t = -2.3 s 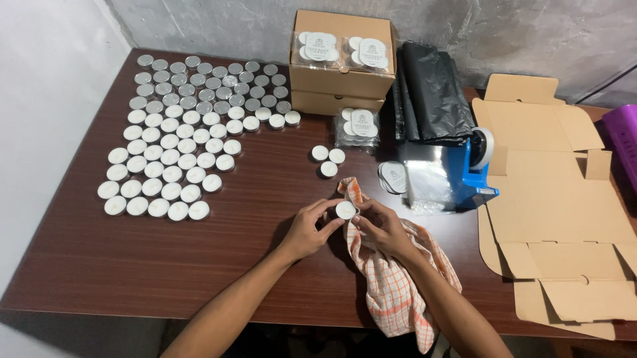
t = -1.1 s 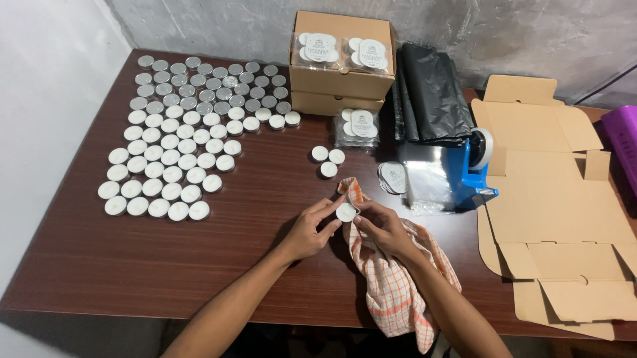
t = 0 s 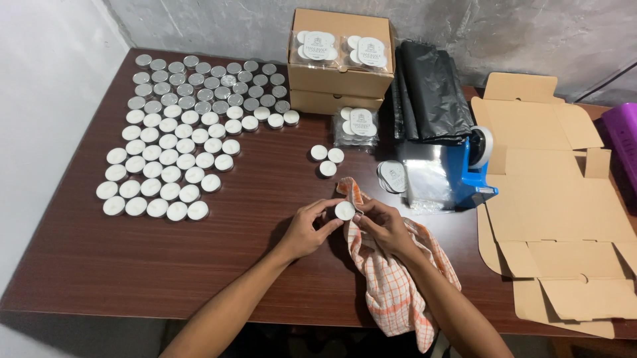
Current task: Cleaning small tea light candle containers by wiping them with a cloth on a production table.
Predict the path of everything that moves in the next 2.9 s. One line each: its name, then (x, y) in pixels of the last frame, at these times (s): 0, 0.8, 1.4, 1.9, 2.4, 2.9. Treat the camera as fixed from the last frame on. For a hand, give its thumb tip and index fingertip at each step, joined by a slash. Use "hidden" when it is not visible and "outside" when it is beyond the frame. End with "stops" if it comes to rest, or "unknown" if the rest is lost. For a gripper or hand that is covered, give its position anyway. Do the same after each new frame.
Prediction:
white tea light candle: (344, 211) (336, 199) (312, 169) stops
orange and white checked cloth: (396, 271) (398, 271) (400, 274) (401, 274) (409, 274) (511, 269)
left hand: (340, 221)/(344, 202) (338, 211)/(332, 191) (313, 179)/(303, 165) (305, 176)/(290, 157) (298, 177)/(291, 163) (297, 178)/(292, 165)
right hand: (356, 217)/(353, 210) (355, 215)/(355, 210) (351, 221)/(349, 214) (369, 212)/(368, 208) (368, 308)/(385, 262) (498, 264)/(523, 273)

